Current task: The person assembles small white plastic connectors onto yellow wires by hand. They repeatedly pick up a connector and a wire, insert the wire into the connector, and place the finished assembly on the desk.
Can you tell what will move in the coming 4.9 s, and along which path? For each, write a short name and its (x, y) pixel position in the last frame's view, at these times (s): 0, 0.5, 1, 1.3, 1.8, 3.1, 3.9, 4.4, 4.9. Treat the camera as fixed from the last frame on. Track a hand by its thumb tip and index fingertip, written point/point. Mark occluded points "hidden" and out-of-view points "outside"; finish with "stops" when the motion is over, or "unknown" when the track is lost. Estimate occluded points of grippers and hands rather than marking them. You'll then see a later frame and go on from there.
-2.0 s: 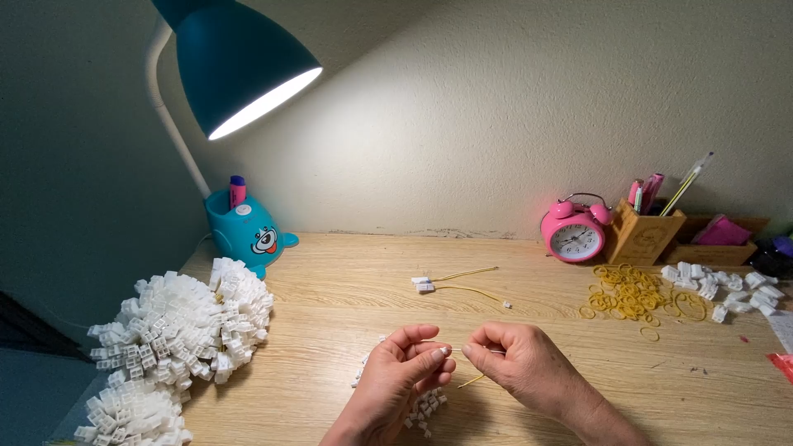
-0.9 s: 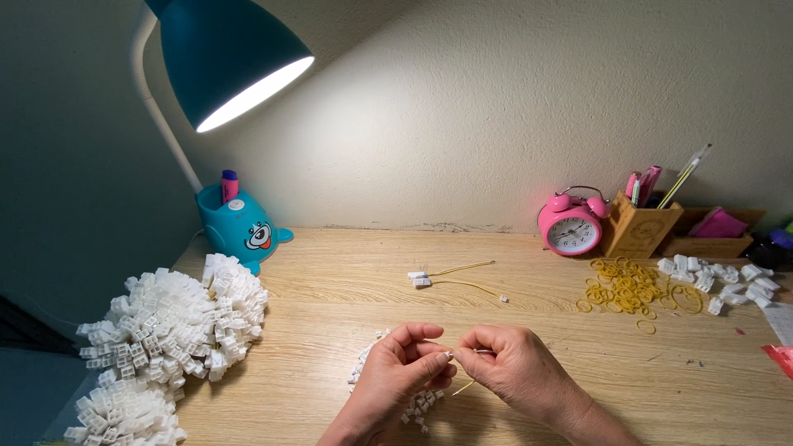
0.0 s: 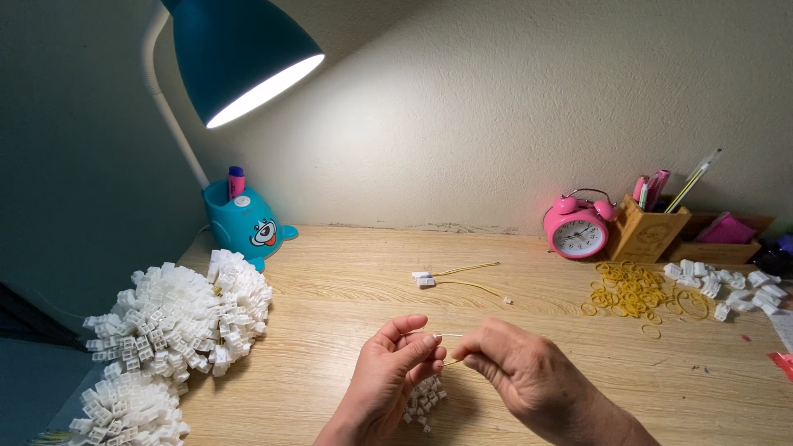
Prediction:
small white plastic connector: (439, 337) (445, 345) (447, 348) stops
left hand: (435, 338)/(423, 321) (441, 347)/(435, 329) (444, 350)/(437, 331) (444, 351)/(437, 332) (445, 350)/(436, 332) (446, 353)/(439, 335) stops
right hand: (465, 360)/(452, 358) (467, 344)/(473, 353) (466, 348)/(475, 356) stops

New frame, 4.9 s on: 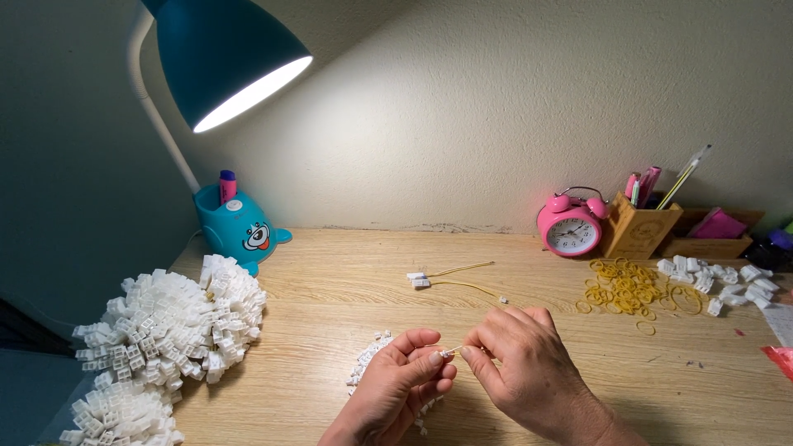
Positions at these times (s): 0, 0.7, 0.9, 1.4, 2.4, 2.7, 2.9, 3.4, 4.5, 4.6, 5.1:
yellow wire pair with white connector: (461, 351) (462, 352) (463, 352) (461, 352) (471, 359) (466, 351) (468, 344) (481, 355) (499, 357) (497, 354) (484, 357)
small white plastic connector: (445, 354) (445, 355) (446, 355) (442, 350) (445, 357) (442, 349) (432, 345) (427, 342) (429, 343) (428, 344) (417, 336)
left hand: (442, 355)/(435, 339) (444, 354)/(434, 337) (445, 353)/(435, 337) (438, 352)/(440, 342) (444, 357)/(447, 356) (439, 352)/(438, 347) (430, 345)/(429, 344) (427, 345)/(422, 339) (424, 342)/(421, 330) (424, 342)/(419, 330) (416, 334)/(406, 323)
right hand: (465, 351)/(475, 359) (459, 354)/(469, 357) (458, 351)/(472, 357) (457, 353)/(469, 357) (451, 356)/(464, 363) (455, 354)/(464, 347) (473, 348)/(472, 331) (514, 334)/(505, 332) (514, 339)/(505, 328) stops

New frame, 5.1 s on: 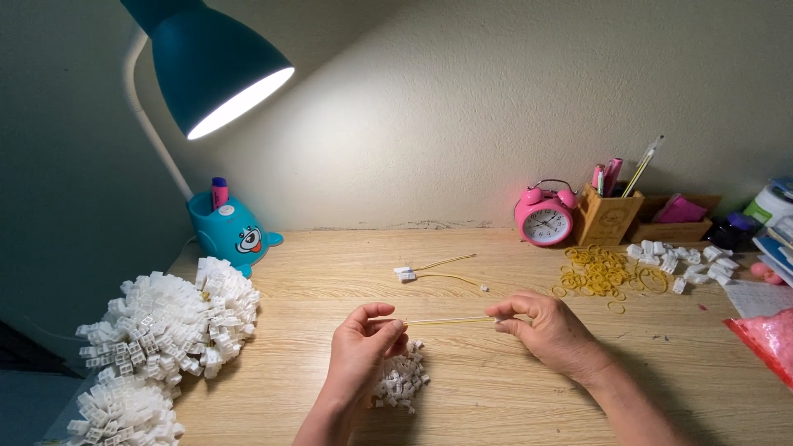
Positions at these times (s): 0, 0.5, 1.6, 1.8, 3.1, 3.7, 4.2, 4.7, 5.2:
yellow wire pair with white connector: (451, 321) (453, 292) (480, 292) (477, 299) stops
curved yellow wire with white connectors: (445, 275) (445, 275) (444, 274) (444, 275) (516, 261) (502, 261) (496, 259) (494, 263) (493, 265)
small white plastic connector: (404, 323) (410, 306) (414, 319) stops
left hand: (402, 322)/(393, 312) (408, 304)/(405, 291) (401, 282)/(401, 272) (404, 280)/(400, 281) (470, 306)/(462, 307) (476, 305)/(484, 308) (477, 319)/(473, 317) (477, 315)/(470, 317) (476, 322)/(468, 318)
right hand: (497, 326)/(489, 316) (492, 296)/(488, 285) (498, 324)/(493, 309) (493, 316)/(491, 297) (477, 286)/(478, 311) (473, 294)/(475, 312) (470, 298)/(473, 316) stops

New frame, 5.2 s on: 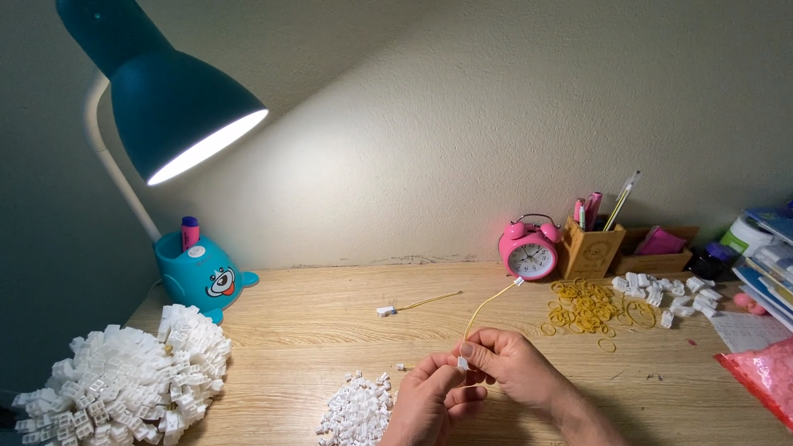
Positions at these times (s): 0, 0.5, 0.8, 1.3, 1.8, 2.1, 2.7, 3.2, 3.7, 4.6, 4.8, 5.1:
yellow wire pair with white connector: (471, 383) (471, 383) (471, 383) (471, 383) (471, 356) (461, 346) (463, 367) (462, 363) (447, 375) (438, 416) (417, 430) (387, 425)
curved yellow wire with white connectors: (481, 306) (478, 310) (479, 305) (452, 293) (451, 294) (449, 294) (468, 300) (470, 300) (495, 340) (451, 399) (447, 405) (451, 387)
left hand: (466, 369)/(457, 364) (463, 361)/(458, 366) (464, 367)/(465, 363) (444, 348)/(446, 346) (442, 351)/(446, 345) (441, 349)/(445, 344) (449, 350)/(453, 345) (451, 354)/(455, 344) (421, 336)/(430, 330) (459, 355)/(446, 339) (461, 355)/(446, 338) (441, 339)/(443, 343)
right hand: (458, 347)/(462, 366) (456, 349)/(459, 366) (461, 345)/(460, 364) (488, 357)/(485, 338) (495, 350)/(493, 349) (495, 329)/(491, 342) (501, 322)/(489, 339) (502, 321)/(491, 336) (501, 321)/(492, 337) (473, 347)/(469, 358) (459, 357)/(457, 370) (459, 342)/(456, 358)

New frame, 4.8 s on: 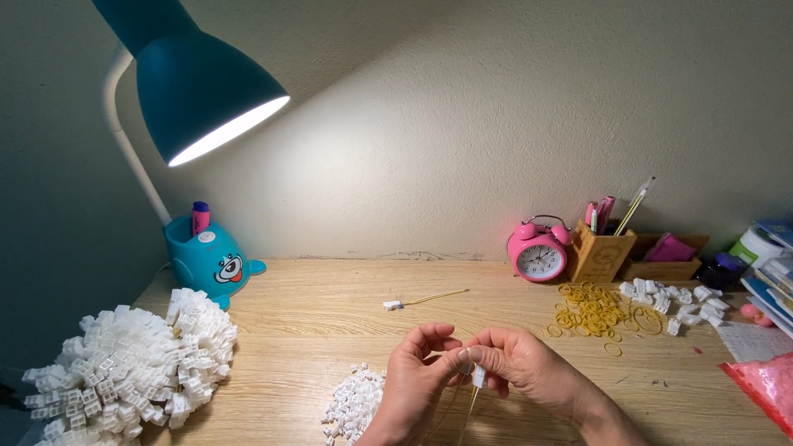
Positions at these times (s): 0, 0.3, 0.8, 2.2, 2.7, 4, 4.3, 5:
yellow wire pair with white connector: (471, 404) (458, 389) (368, 370) stops
curved yellow wire with white connectors: (451, 399) (456, 381) (370, 368) stops
left hand: (467, 350)/(452, 334) (448, 334)/(449, 338) (389, 331)/(399, 340) (381, 336)/(388, 345) stops
right hand: (466, 352)/(463, 365) (466, 337)/(462, 353) (389, 308)/(391, 321) (389, 302)/(382, 309) (384, 306)/(377, 318) (384, 306)/(382, 325) (392, 300)/(380, 309) (391, 302)/(383, 321)

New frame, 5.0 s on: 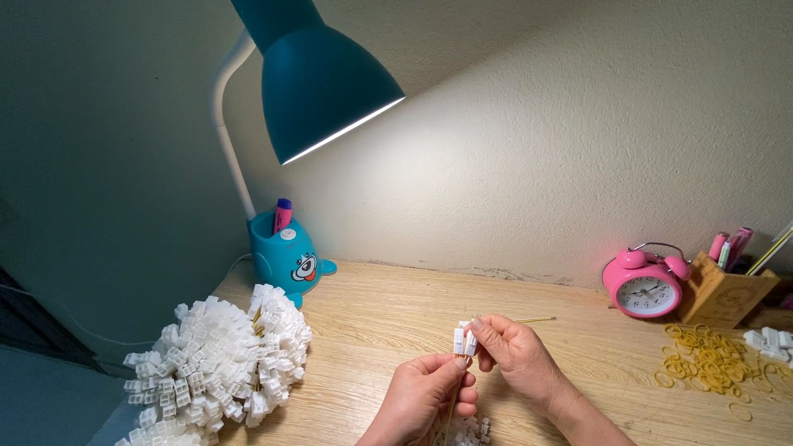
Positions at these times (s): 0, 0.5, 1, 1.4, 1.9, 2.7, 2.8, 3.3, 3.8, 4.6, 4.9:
yellow wire pair with white connector: (454, 396) (454, 398) (454, 399) (452, 398) (469, 355) (468, 355) (449, 400) (477, 400) (489, 396) (475, 391) (473, 375)
curved yellow wire with white connectors: (449, 394) (450, 396) (449, 397) (447, 396) (462, 348) (463, 347) (434, 368) (457, 401) (446, 392) (446, 368) (443, 349)
left hand: (466, 361)/(472, 369) (469, 359)/(474, 373) (472, 358)/(474, 373) (468, 355)/(471, 363) (466, 359)/(469, 366) (463, 356)/(467, 366) (461, 345)/(461, 366) (474, 350)/(481, 333) (446, 334)/(449, 324) (454, 341)/(451, 320) (455, 345)/(443, 330)
right hand: (475, 322)/(463, 341) (461, 349)/(454, 337) (465, 354)/(453, 341) (466, 336)/(453, 331) (474, 337)/(461, 332) (475, 338)/(461, 334) (474, 341)/(462, 337) (475, 345)/(461, 335) (454, 361)/(463, 330) (460, 349)/(461, 351) (472, 348)/(468, 343)

